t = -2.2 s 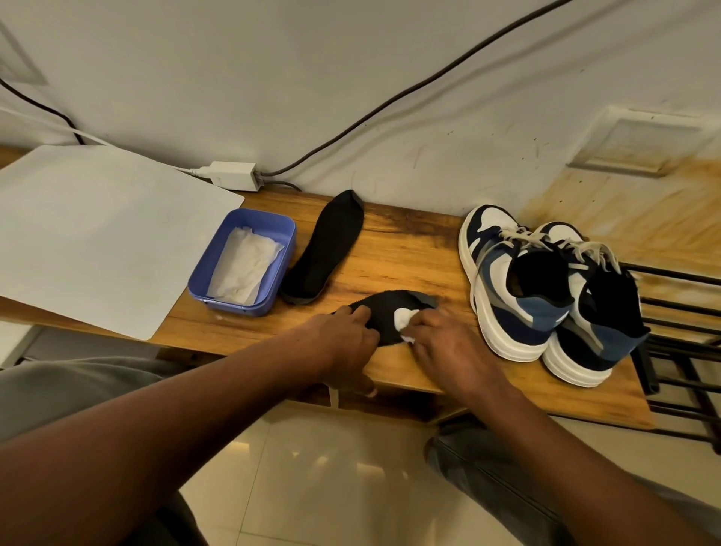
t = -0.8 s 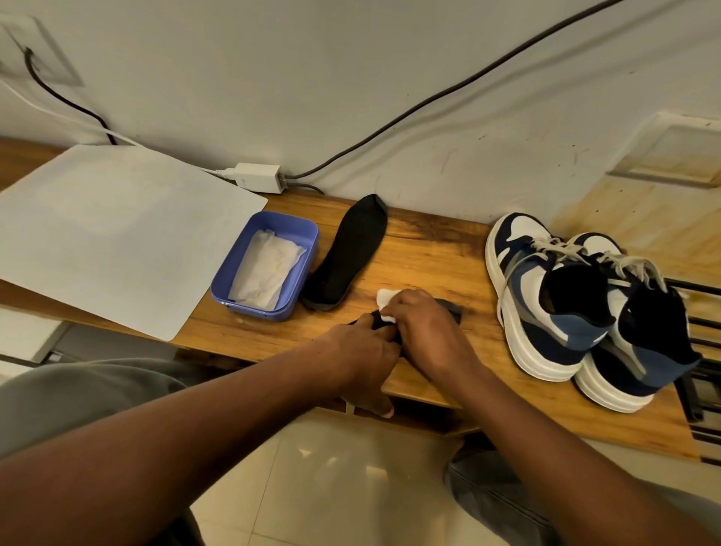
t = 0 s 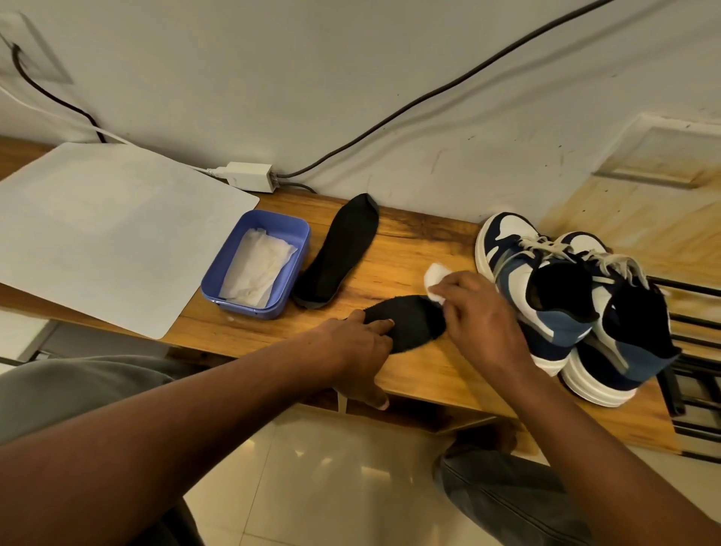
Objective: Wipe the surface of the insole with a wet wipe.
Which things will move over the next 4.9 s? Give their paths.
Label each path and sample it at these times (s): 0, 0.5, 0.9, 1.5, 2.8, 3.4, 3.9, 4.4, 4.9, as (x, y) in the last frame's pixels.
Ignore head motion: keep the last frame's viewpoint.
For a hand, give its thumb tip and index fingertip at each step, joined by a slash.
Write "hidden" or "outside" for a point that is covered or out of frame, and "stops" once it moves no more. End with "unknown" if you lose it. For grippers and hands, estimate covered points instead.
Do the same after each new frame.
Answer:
folded white wet wipe: (437, 280) (429, 308) (442, 306) (424, 287) (422, 315) (409, 325) (414, 295) (444, 287) (435, 284)
right hand: (448, 306)/(433, 296) (440, 325)/(424, 313) (458, 326)/(441, 311) (436, 303)/(422, 294) (442, 335)/(422, 319) (417, 350)/(400, 341) (423, 312)/(411, 299) (453, 305)/(437, 295) (444, 301)/(430, 292)

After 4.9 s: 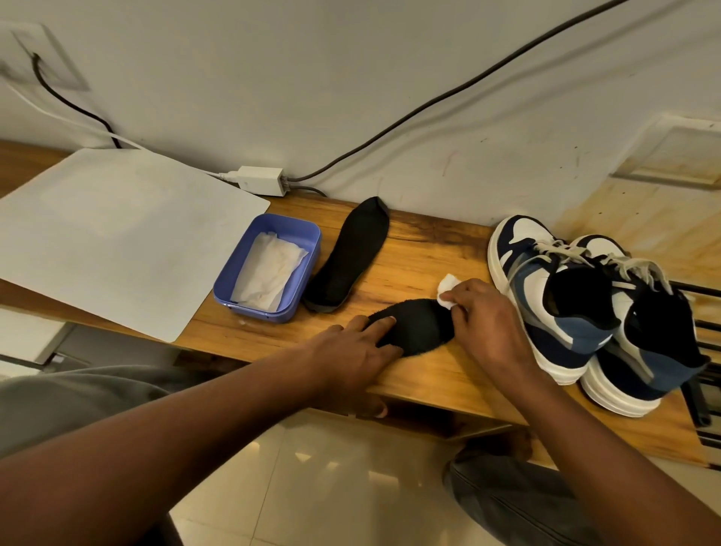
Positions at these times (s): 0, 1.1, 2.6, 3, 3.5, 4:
black insole: (397, 330) (377, 335) (377, 333) (372, 336) (395, 331) (393, 331)
folded white wet wipe: (448, 289) (350, 321) (368, 340) (414, 314) (419, 315) (376, 334)
left hand: (386, 407)/(407, 344) (349, 433)/(368, 362) (349, 430)/(369, 363) (336, 385)/(335, 334) (351, 389)/(353, 339) (329, 444)/(348, 358)
right hand: (458, 307)/(444, 298) (368, 336)/(353, 331) (380, 365)/(365, 356) (425, 331)/(414, 319) (430, 329)/(417, 317) (392, 358)/(373, 345)

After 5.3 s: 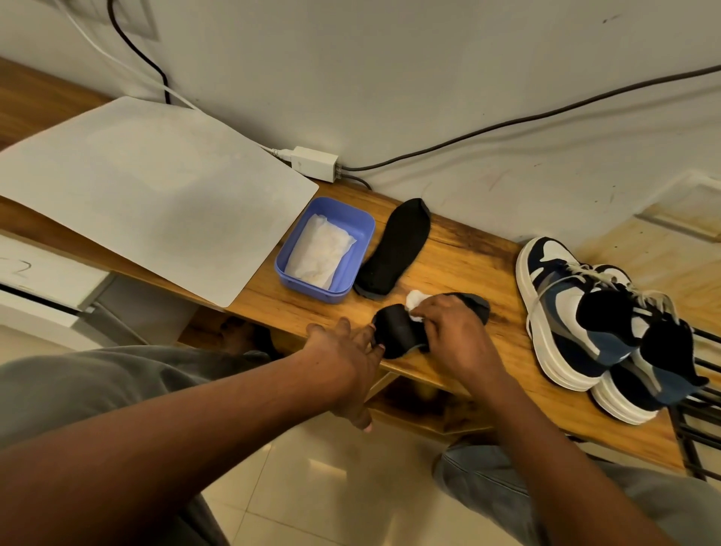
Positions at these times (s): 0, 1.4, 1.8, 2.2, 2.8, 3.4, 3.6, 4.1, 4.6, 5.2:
black insole: (430, 322) (444, 323) stops
folded white wet wipe: (417, 303) (458, 286) (413, 321) (406, 333) (394, 326) (382, 318) (401, 306) (384, 312) (386, 322) (387, 324)
left hand: (366, 422)/(381, 343) (370, 421)/(385, 343) (368, 420)/(384, 344) (368, 419)/(385, 343) (368, 420)/(385, 346) (364, 423)/(382, 345) (364, 424)/(382, 345) (364, 423)/(382, 345) (366, 419)/(381, 350) (349, 423)/(383, 356)
right hand: (437, 316)/(422, 308) (459, 308)/(448, 293) (417, 346)/(401, 332) (412, 362)/(395, 350) (409, 355)/(394, 339) (398, 338)/(385, 325) (403, 335)/(391, 319) (393, 338)/(380, 320) (395, 345)/(379, 333) (400, 347)/(383, 335)

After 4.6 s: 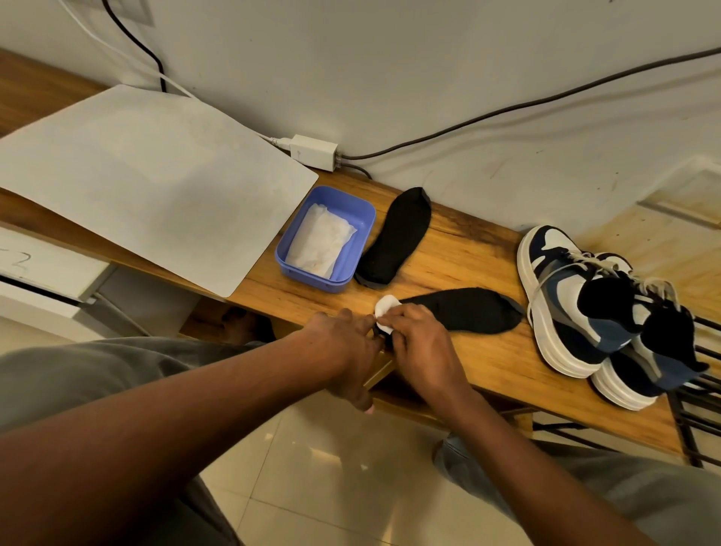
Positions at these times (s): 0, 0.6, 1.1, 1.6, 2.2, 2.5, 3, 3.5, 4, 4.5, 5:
black insole: (448, 312) (449, 314) (449, 316) (456, 314) (469, 310) (462, 305) (447, 303) stops
folded white wet wipe: (386, 311) (388, 313) (432, 312) (480, 308) (489, 295) (479, 300) (477, 294) (484, 288) (490, 284) (472, 306) (473, 318)
left hand: (367, 406)/(382, 339) (351, 410)/(384, 344) (365, 404)/(386, 343) (389, 386)/(382, 345) (449, 338)/(450, 292) (446, 345)/(448, 302) (452, 373)/(454, 319) (448, 372)/(458, 313) (445, 375)/(457, 314) stops
right hand: (396, 333)/(380, 321) (400, 335)/(383, 323) (446, 330)/(428, 322) (490, 327)/(474, 317) (500, 313)/(486, 302) (486, 316)/(472, 307) (470, 305)/(468, 294) (496, 302)/(484, 293) (498, 301)/(485, 288) (483, 323)/(468, 309) (495, 330)/(481, 320)

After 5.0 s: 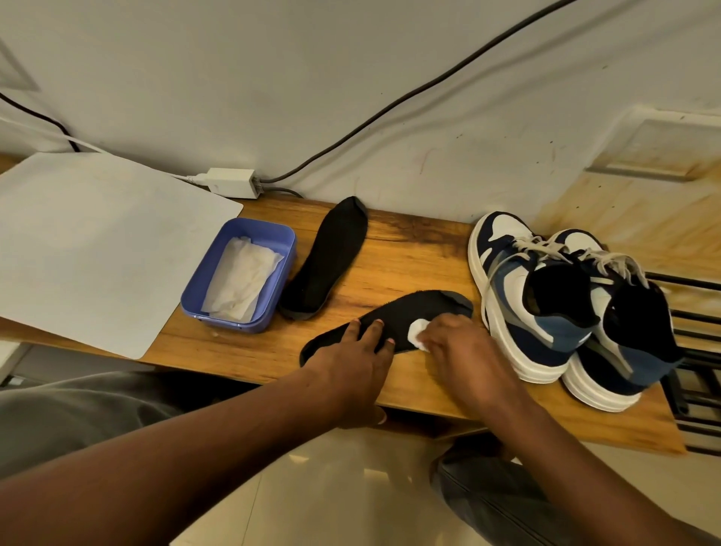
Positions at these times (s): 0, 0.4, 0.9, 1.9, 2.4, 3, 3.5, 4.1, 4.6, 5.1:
black insole: (385, 324) (384, 326) (382, 326) (360, 334) (358, 335) (361, 334) (374, 332) (384, 324) (386, 323) (389, 321)
folded white wet wipe: (418, 332) (407, 311) (424, 298) (419, 300) (408, 320) (434, 320) (433, 307) (409, 316) (396, 321) (370, 335)
left hand: (384, 413)/(397, 334) (383, 410)/(397, 333) (384, 410)/(398, 334) (387, 392)/(405, 333) (390, 399)/(403, 332) (389, 397)/(405, 332) (360, 368)/(371, 303) (355, 367)/(351, 313) (360, 365)/(354, 311) (361, 366)/(355, 313)
right hand: (443, 343)/(428, 333) (428, 325)/(414, 314) (439, 311)/(426, 304) (432, 307)/(421, 300) (431, 334)/(414, 321) (442, 337)/(424, 330) (450, 318)/(435, 313) (426, 329)/(408, 318) (407, 340)/(387, 329) (387, 355)/(368, 342)

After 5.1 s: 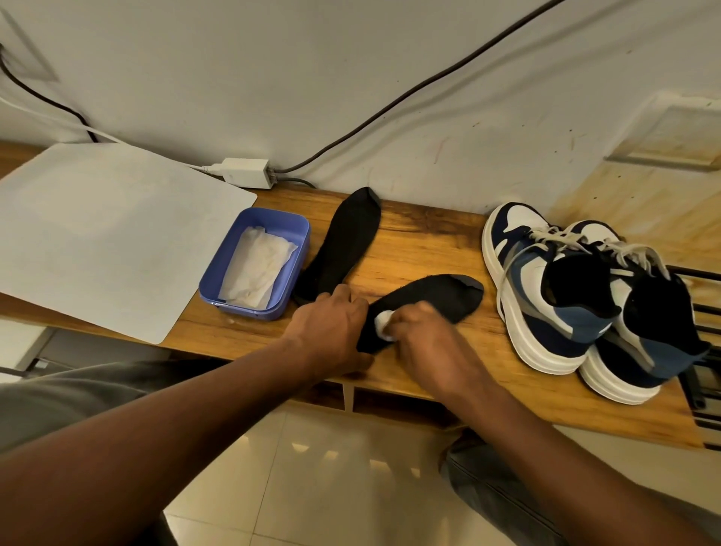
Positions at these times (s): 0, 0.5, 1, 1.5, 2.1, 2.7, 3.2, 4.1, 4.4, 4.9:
black insole: (403, 311) (403, 311) (403, 310) (402, 310) (399, 314) (403, 312) (400, 313) (404, 312) (417, 307) (434, 252)
folded white wet wipe: (384, 324) (378, 328) (375, 332) (382, 328) (351, 312) (391, 318) (342, 341) (442, 296) (485, 261) (522, 244)
left hand: (375, 355)/(369, 303) (376, 354)/(369, 304) (377, 353)/(370, 303) (372, 361)/(366, 304) (341, 451)/(355, 363) (338, 445)/(348, 362) (333, 462)/(346, 367) (376, 389)/(366, 338) (406, 348)/(401, 279) (449, 276)/(422, 224)
right hand: (401, 344)/(382, 331) (396, 346)/(377, 334) (390, 347)/(370, 336) (404, 335)/(384, 328) (356, 334)/(339, 320) (405, 329)/(384, 320) (358, 365)/(335, 351) (460, 301)/(445, 293) (498, 274)/(486, 264) (534, 262)/(523, 250)

